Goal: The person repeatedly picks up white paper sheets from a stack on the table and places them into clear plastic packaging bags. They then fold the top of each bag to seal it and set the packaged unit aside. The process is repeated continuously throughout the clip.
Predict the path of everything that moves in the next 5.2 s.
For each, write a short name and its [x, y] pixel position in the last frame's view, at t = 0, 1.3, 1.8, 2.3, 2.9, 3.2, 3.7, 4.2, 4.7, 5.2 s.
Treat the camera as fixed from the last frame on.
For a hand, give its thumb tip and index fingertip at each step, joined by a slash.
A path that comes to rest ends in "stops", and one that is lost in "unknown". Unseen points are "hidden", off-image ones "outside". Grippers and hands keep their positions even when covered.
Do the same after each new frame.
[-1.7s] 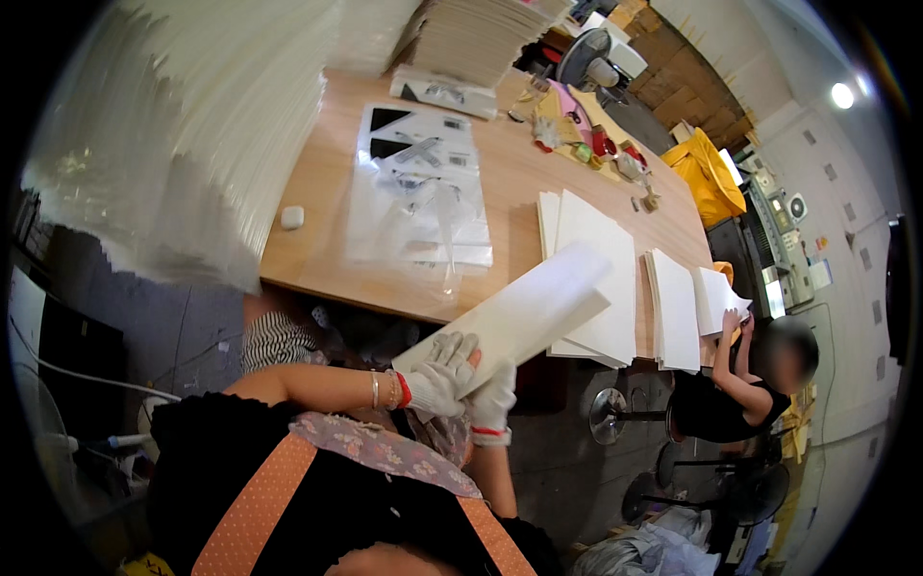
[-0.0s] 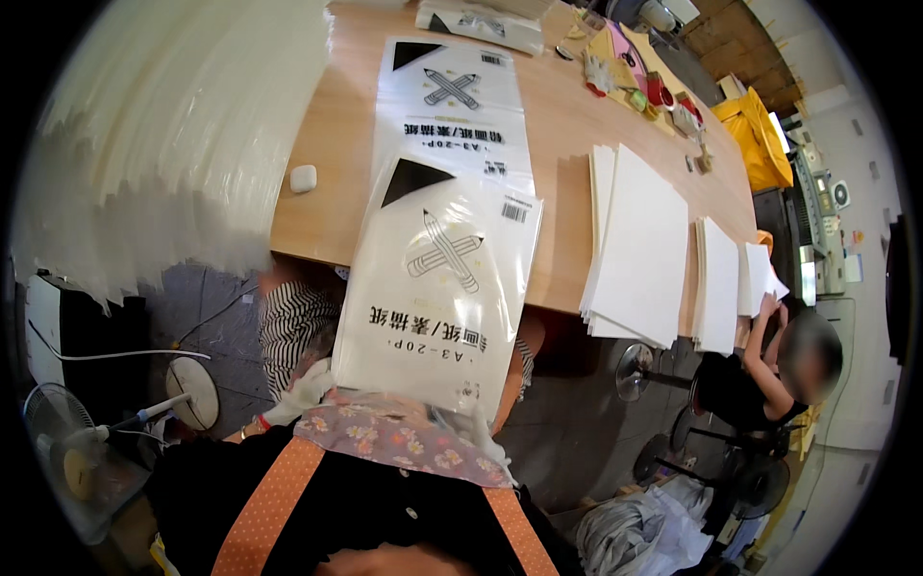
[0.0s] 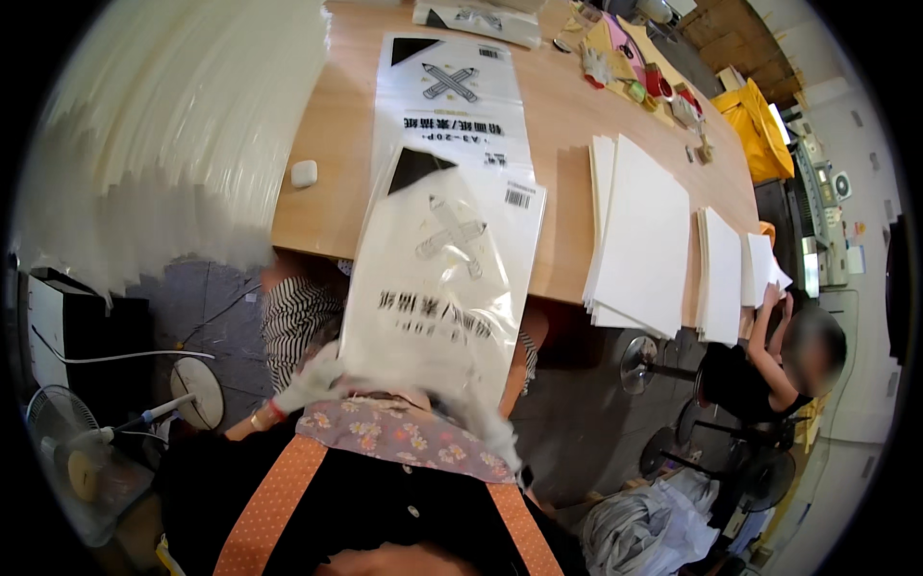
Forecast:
bundle of white paper sheets: [645, 238] [645, 238] [645, 238] [645, 238] [645, 238] [645, 238] [654, 240] [610, 283] [563, 288] [497, 237]
clear printed plastic bag: [450, 108] [450, 108] [450, 108] [468, 121] [475, 127] [467, 147] [445, 155] [445, 155] [445, 155] [433, 139]

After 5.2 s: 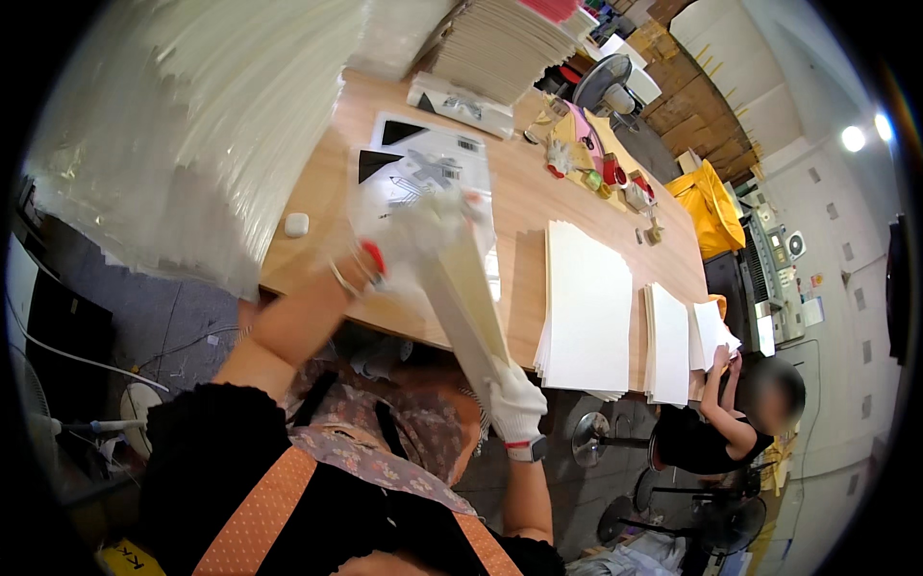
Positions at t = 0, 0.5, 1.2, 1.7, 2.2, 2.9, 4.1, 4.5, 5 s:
bundle of white paper sheets: [464, 302] [415, 309] [412, 313] [426, 271] hidden hidden hidden hidden hidden
clear printed plastic bag: [418, 213] [434, 229] [405, 319] [427, 251] hidden hidden hidden hidden hidden
clear printed plastic bag: hidden [431, 205] [431, 205] [431, 205] [431, 205] [431, 205] [453, 199] [451, 217] [444, 238]
left hand: [465, 240]/[478, 202] [425, 324]/[440, 305] [304, 398]/[306, 399] [442, 375]/[437, 375] unknown
right hand: [495, 381]/[498, 362] [479, 312]/[500, 298] [452, 430]/[465, 408] [443, 380]/[429, 364] unknown

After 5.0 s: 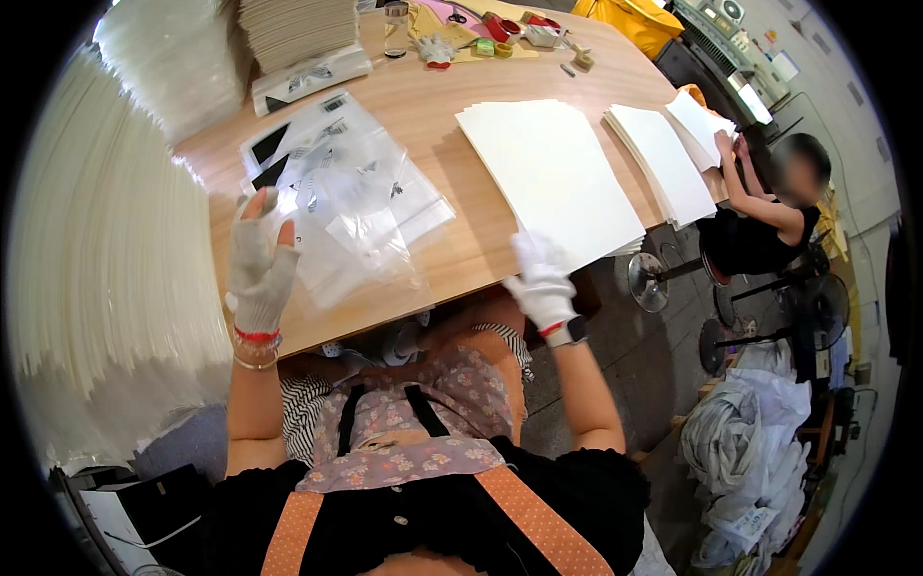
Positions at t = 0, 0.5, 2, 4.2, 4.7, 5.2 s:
bundle of white paper sheets: [552, 180] [557, 180] [391, 249] hidden hidden hidden
clear printed plastic bag: [346, 219] [346, 219] [342, 201] hidden hidden hidden
clear printed plastic bag: hidden hidden hidden [270, 248] [270, 248] [311, 200]
left hand: [292, 228]/[278, 195] [492, 323]/[498, 310] [428, 265]/[425, 254] unknown
right hand: [509, 275]/[518, 241] [557, 237]/[557, 241] [454, 268]/[468, 237] unknown

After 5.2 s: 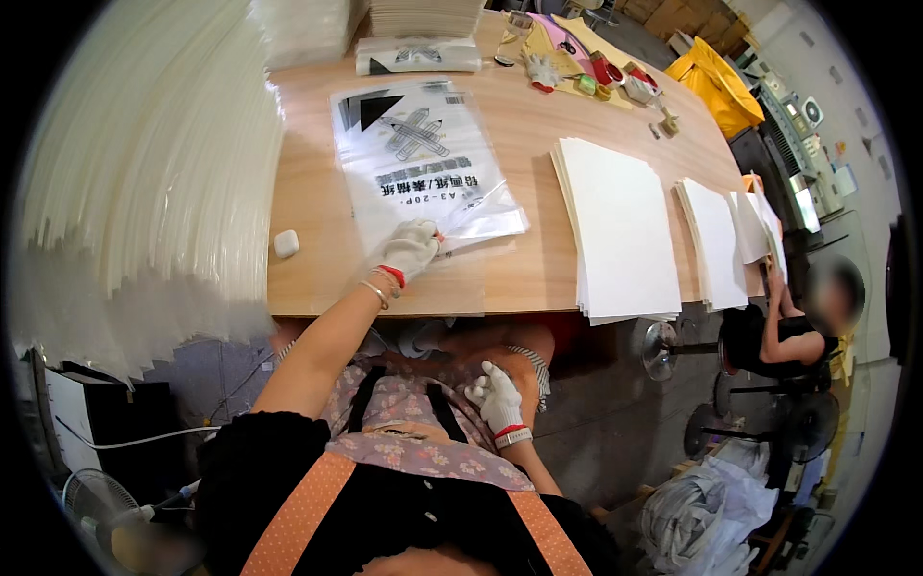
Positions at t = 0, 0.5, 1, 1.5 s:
clear printed plastic bag: [421, 179] [443, 178] [433, 195] [395, 198]
left hand: [441, 241]/[433, 237] [430, 264]/[425, 256] [418, 246]/[419, 251] [417, 235]/[418, 247]
right hand: [497, 368]/[486, 365] [484, 364]/[473, 360] [485, 366]/[474, 362] [465, 321]/[451, 319]

